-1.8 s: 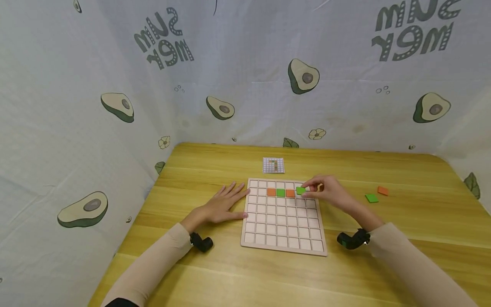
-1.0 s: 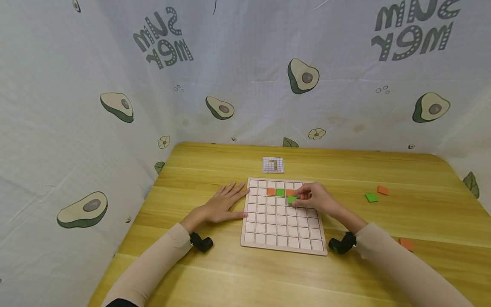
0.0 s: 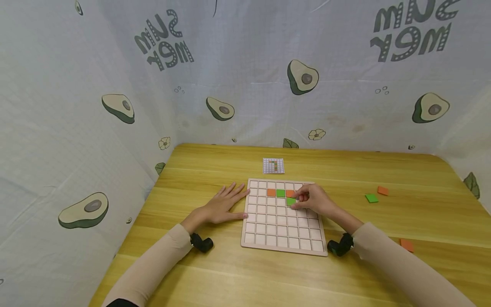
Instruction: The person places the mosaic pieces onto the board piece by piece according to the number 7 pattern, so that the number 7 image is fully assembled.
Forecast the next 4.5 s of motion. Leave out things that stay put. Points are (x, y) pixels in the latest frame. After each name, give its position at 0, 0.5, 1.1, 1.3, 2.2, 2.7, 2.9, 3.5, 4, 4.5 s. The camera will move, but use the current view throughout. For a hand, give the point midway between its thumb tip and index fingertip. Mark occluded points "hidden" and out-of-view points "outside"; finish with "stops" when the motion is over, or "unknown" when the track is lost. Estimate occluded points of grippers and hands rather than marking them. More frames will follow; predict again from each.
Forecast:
right hand: (302, 204) (302, 204) (306, 202) (312, 200) (360, 187) (382, 183) (387, 183) (394, 187) (396, 191) (395, 192)

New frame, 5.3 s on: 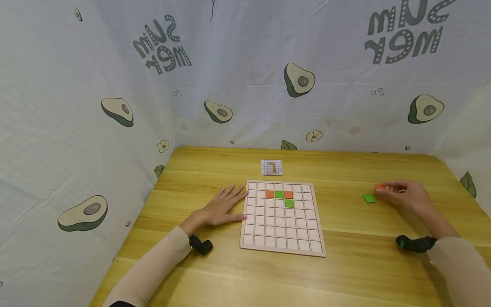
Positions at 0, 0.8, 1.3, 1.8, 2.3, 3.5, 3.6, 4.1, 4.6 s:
orange square mosaic tile: (380, 188) (368, 187) (350, 189) (334, 194) (317, 198) (292, 208) (291, 209) stops
right hand: (393, 190) (380, 189) (362, 192) (344, 195) (327, 201) (301, 211) stops

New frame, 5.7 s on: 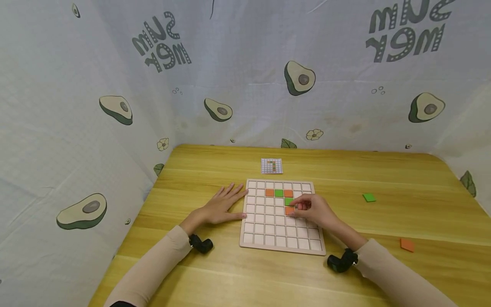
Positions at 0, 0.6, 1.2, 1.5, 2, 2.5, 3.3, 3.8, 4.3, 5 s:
green square mosaic tile: (370, 198) (370, 198) (370, 198) (370, 198) (370, 198) (370, 198) (370, 197) (369, 197) (369, 198) (353, 194)
right hand: (301, 211) (318, 199) (346, 191) (358, 191) (373, 191) (379, 195) (379, 198) (381, 199) (380, 199) (364, 196)

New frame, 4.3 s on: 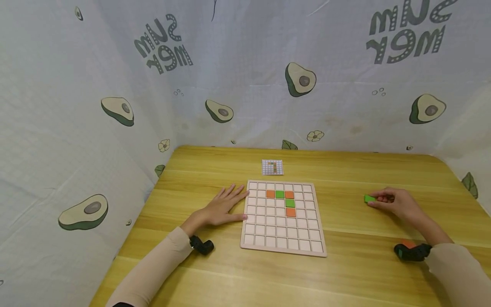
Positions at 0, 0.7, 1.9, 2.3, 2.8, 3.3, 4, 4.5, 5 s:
green square mosaic tile: (370, 200) (354, 195) (302, 213) (295, 218) (292, 221) stops
right hand: (381, 201) (365, 197) (312, 217) (304, 222) (301, 224) (301, 224) (327, 212) (367, 216) (405, 233)

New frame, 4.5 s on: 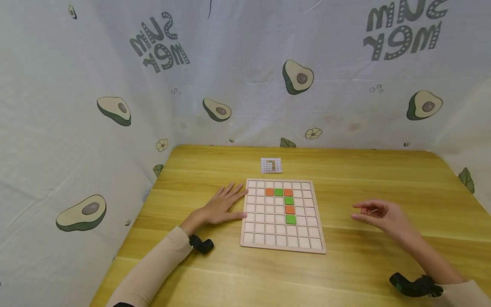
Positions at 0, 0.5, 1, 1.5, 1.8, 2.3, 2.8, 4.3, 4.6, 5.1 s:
orange square mosaic tile: (406, 241) (406, 241) (406, 241) (408, 242) (408, 243) (407, 243) (403, 238) (325, 215) (314, 219) (299, 223)
right hand: (366, 213) (403, 229) (419, 242) (419, 246) (420, 245) (421, 248) (418, 238) (336, 218) (325, 222) (309, 226)

